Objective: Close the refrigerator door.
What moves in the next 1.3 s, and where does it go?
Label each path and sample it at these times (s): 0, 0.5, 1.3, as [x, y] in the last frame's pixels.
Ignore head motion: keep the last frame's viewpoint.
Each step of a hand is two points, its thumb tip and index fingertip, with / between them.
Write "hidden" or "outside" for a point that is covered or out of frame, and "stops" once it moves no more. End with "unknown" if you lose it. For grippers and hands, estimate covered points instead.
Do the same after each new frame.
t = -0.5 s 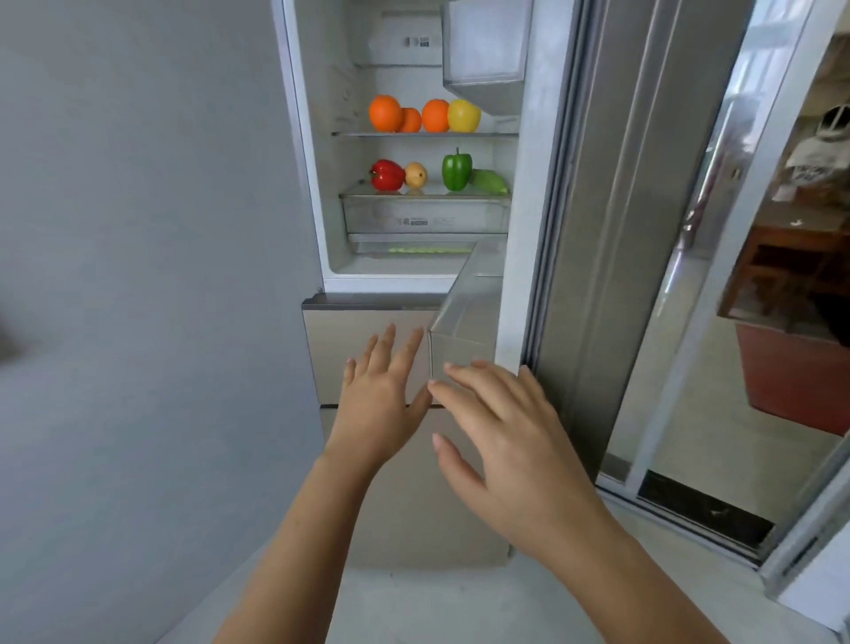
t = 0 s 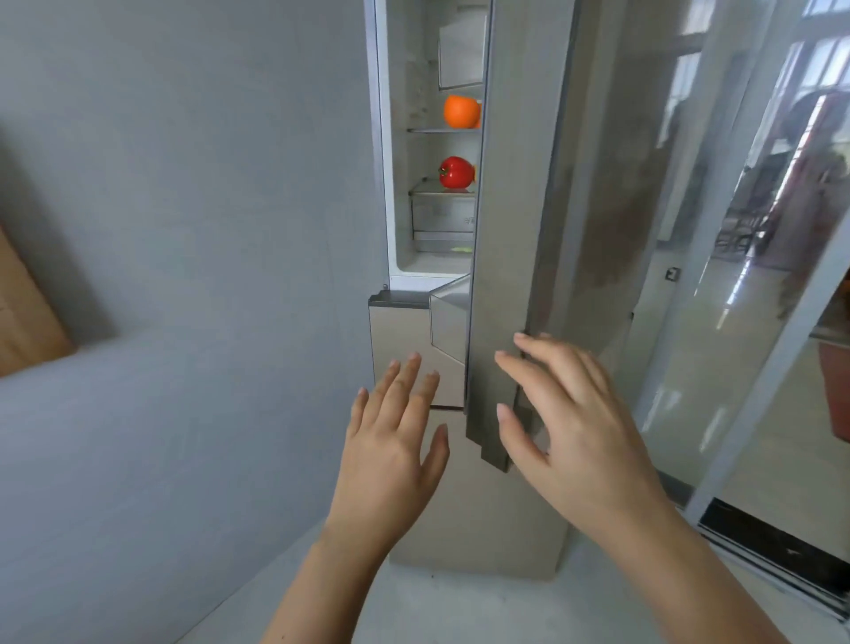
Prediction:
gray metallic refrigerator door: [571, 219] [522, 181] [490, 173]
left hand: [439, 424]/[433, 375] [420, 367]/[420, 337] [419, 287]/[413, 260]
right hand: [511, 394]/[506, 355] [459, 336]/[461, 298] [441, 281]/[445, 255]

